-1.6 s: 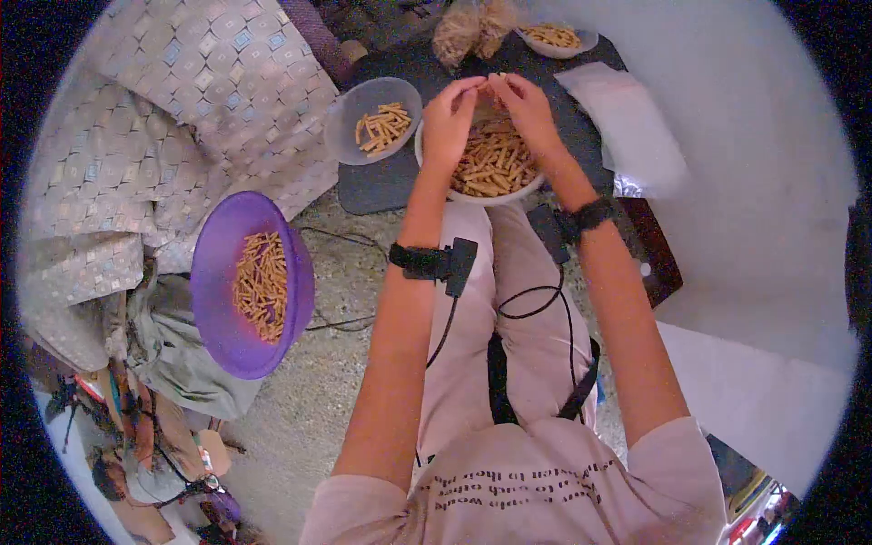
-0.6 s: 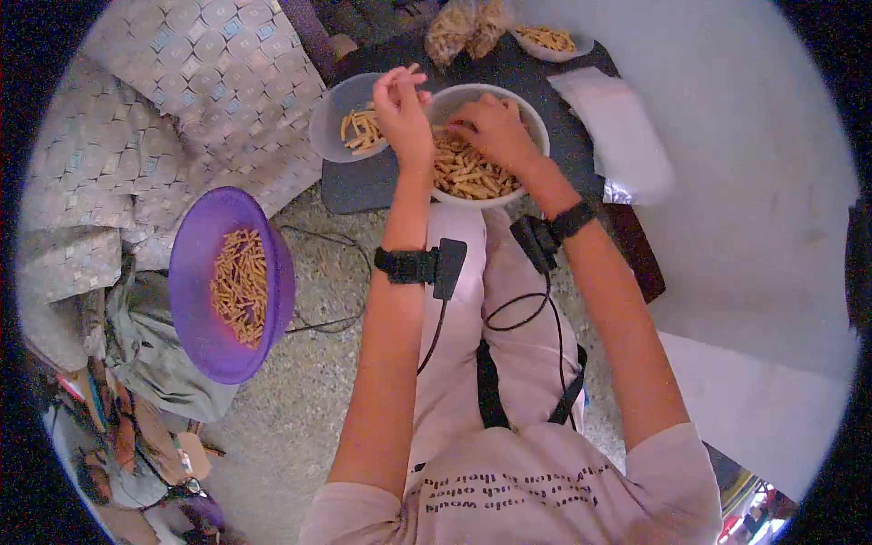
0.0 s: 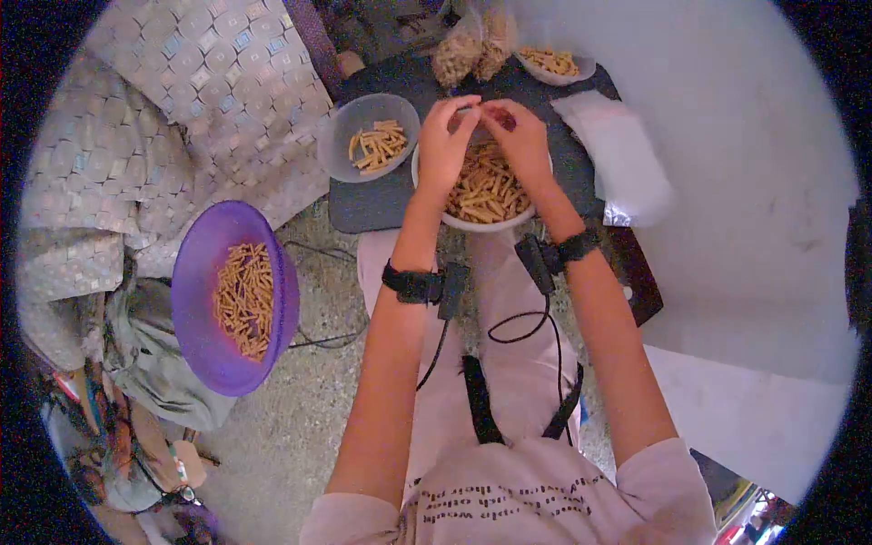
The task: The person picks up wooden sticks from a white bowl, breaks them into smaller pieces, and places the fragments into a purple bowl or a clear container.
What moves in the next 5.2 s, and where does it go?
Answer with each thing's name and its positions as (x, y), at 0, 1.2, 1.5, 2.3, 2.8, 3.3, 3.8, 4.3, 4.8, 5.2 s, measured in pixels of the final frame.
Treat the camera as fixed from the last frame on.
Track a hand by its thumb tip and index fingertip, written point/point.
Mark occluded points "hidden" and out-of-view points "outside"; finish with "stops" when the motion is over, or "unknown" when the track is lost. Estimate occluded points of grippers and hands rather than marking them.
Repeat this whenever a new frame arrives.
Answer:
small wooden stick: hidden hidden (473, 115) (409, 95) hidden hidden hidden hidden hidden hidden
small wooden stick: hidden hidden hidden (487, 120) (491, 113) (489, 118) (427, 100) (371, 124) (371, 124) hidden
left hand: (475, 112)/(475, 102) (413, 105)/(417, 95) (463, 113)/(471, 106) (425, 102)/(405, 96) (426, 100)/(396, 88) (486, 120)/(483, 112) (410, 99)/(412, 97) (481, 133)/(479, 119) (414, 98)/(434, 117) (400, 98)/(439, 108)
right hand: (485, 115)/(488, 107) (468, 151)/(474, 144) (486, 120)/(483, 121) (495, 114)/(482, 113) (504, 110)/(488, 109) (501, 112)/(489, 107) (487, 116)/(479, 123) (508, 108)/(490, 108) (485, 149)/(475, 133) (464, 172)/(462, 159)

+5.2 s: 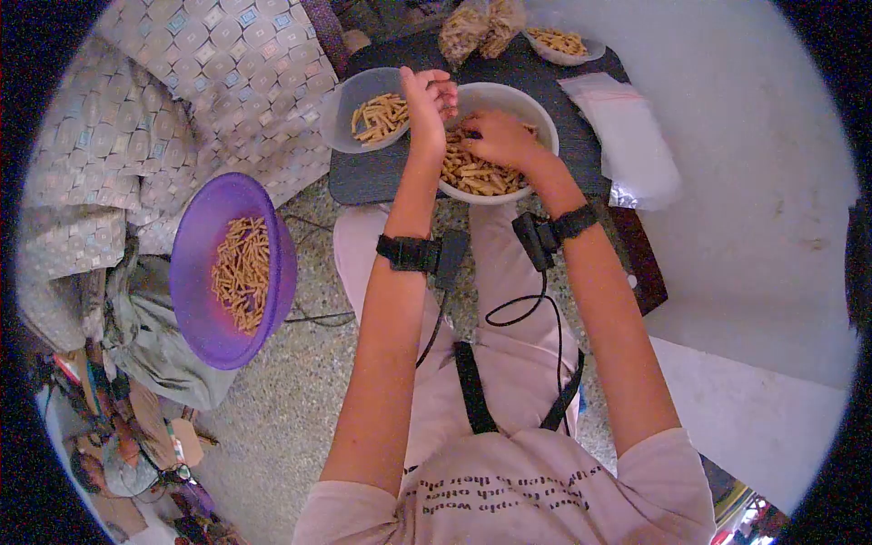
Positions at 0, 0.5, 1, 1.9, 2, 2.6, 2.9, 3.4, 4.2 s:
left hand: (403, 69)/(443, 79) (409, 66)/(451, 74) (473, 74)/(499, 105) (618, 364)/(634, 323) (608, 386)/(625, 342) (469, 510)/(478, 456) (383, 486)/(368, 420) (277, 377)/(286, 352) (302, 341)/(309, 317)
right hand: (468, 145)/(466, 133) (458, 140)/(469, 130) (474, 131)/(476, 126) (469, 134)/(467, 108) (470, 133)/(468, 108) (453, 133)/(460, 111) (456, 141)/(455, 116) (453, 158)/(451, 129) (460, 126)/(462, 113)

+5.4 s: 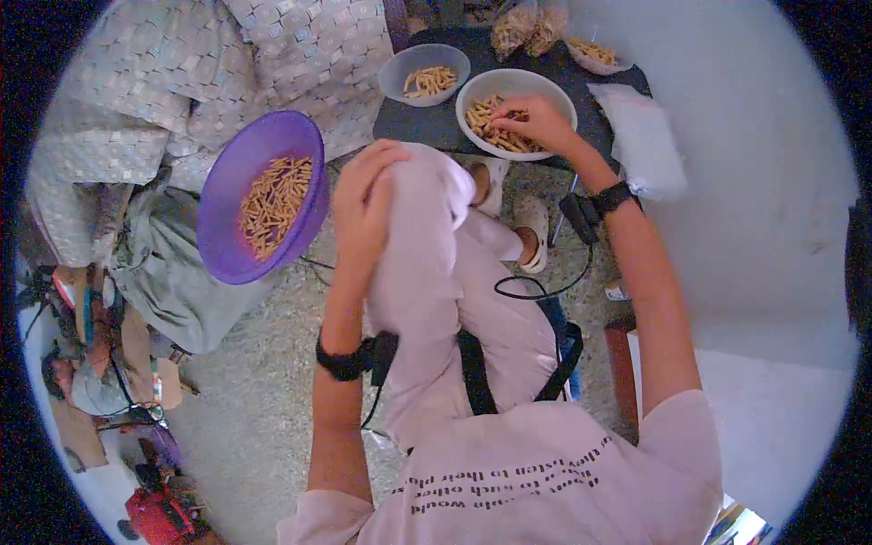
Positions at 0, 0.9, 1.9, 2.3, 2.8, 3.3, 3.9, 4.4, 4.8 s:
small wooden stick: hidden (517, 85) (507, 72) (486, 51) (450, 44) hidden hidden hidden hidden
left hand: (387, 177)/(398, 161) (429, 109)/(436, 78) (505, 58)/(509, 72) (478, 45)/(482, 50) (442, 41)/(436, 40) (511, 65)/(514, 63) (508, 73)/(508, 66) (508, 68)/(510, 70) (507, 66)/(512, 73)
right hand: (500, 125)/(497, 119) (525, 81)/(525, 83) (516, 74)/(517, 76) (501, 83)/(503, 82) (489, 102)/(494, 99) (517, 72)/(522, 58) (521, 68)/(521, 63) stops

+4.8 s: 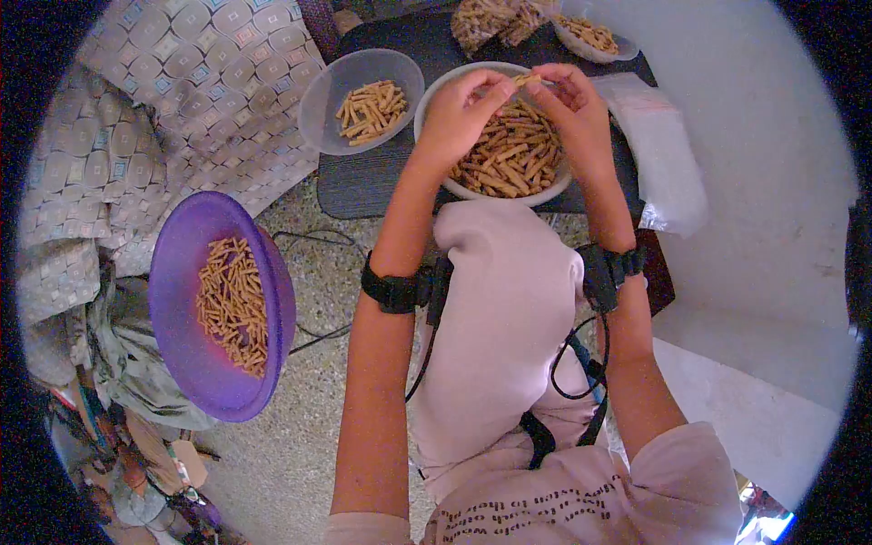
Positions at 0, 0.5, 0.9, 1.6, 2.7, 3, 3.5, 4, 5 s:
small wooden stick: (525, 79) (520, 78) (517, 81) (511, 86) (518, 84) (524, 78) (528, 92) (496, 76) hidden
left hand: (511, 86)/(513, 90) (504, 78)/(510, 113) (515, 87)/(512, 68) (501, 88)/(508, 81) (507, 92)/(511, 81) (507, 89)/(505, 79) (524, 107)/(517, 100) (478, 67)/(474, 65) (472, 74)/(488, 72)
right hand: (535, 86)/(535, 72) (534, 85)/(532, 68) (528, 88)/(525, 80) (519, 100)/(517, 87) (527, 87)/(527, 75) (535, 86)/(533, 72) (533, 83)/(526, 76) (523, 88)/(511, 75) (495, 123)/(497, 110)

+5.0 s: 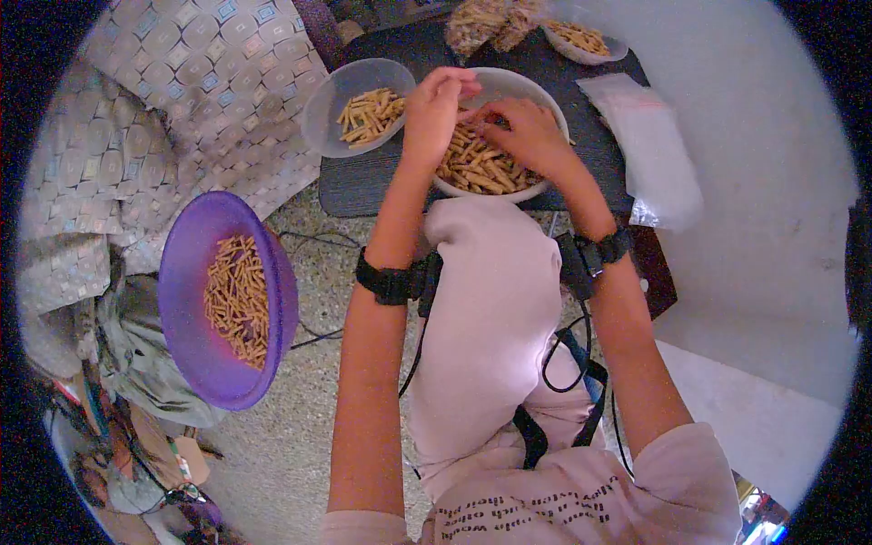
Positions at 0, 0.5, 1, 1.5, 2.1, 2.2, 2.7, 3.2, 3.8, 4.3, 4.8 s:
small wooden stick: hidden (497, 79) (487, 82) (499, 70) (474, 81) (478, 81) (486, 86) (487, 90) (386, 79) hidden hidden
left hand: (458, 80)/(474, 77) (489, 87)/(486, 85) (484, 89)/(479, 82) (488, 87)/(490, 82) (488, 88)/(486, 84) (489, 86)/(485, 81) (490, 92)/(489, 81) (487, 88)/(481, 95) (398, 70)/(380, 62) (443, 78)/(456, 64) (493, 88)/(496, 89)
right hand: (483, 125)/(486, 113) (508, 80)/(505, 75) (503, 92)/(500, 85) (500, 94)/(497, 87) (492, 105)/(499, 99) (498, 100)/(505, 94) (498, 97)/(499, 83) (503, 97)/(501, 94) (476, 128)/(478, 100) (472, 141)/(471, 125) (510, 80)/(507, 71)

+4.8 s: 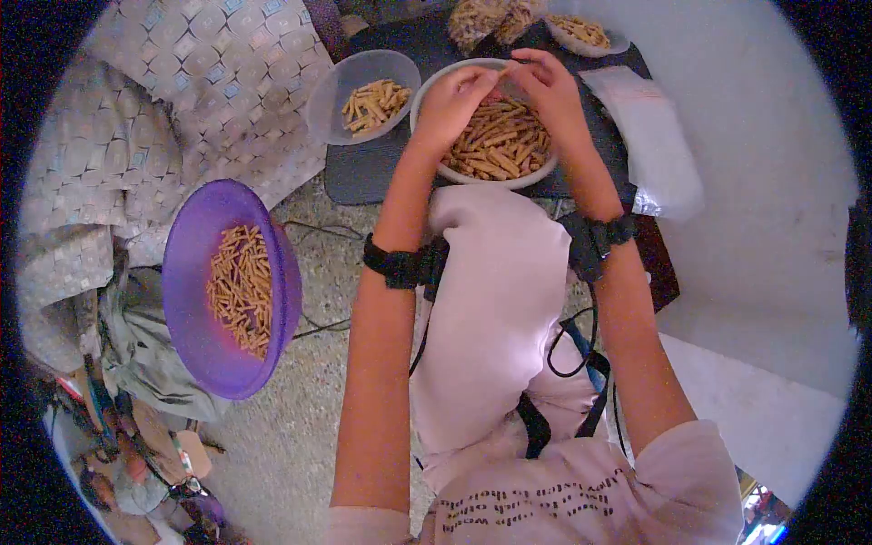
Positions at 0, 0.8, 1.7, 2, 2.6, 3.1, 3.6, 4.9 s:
small wooden stick: (503, 71) (446, 56) hidden hidden hidden hidden hidden hidden
left hand: (497, 76)/(499, 77) (430, 46)/(446, 54) (428, 49)/(439, 40) (442, 56)/(438, 40) (283, 50)/(325, 29) (74, 168)/(87, 112) (409, 112)/(412, 61) (436, 74)/(449, 71)
right hand: (513, 69)/(510, 60) (521, 55)/(506, 48) (570, 53)/(540, 42) (564, 52)/(540, 42) (508, 55)/(488, 58) (349, 412)/(334, 340) (370, 396)/(403, 389) (483, 125)/(483, 111)

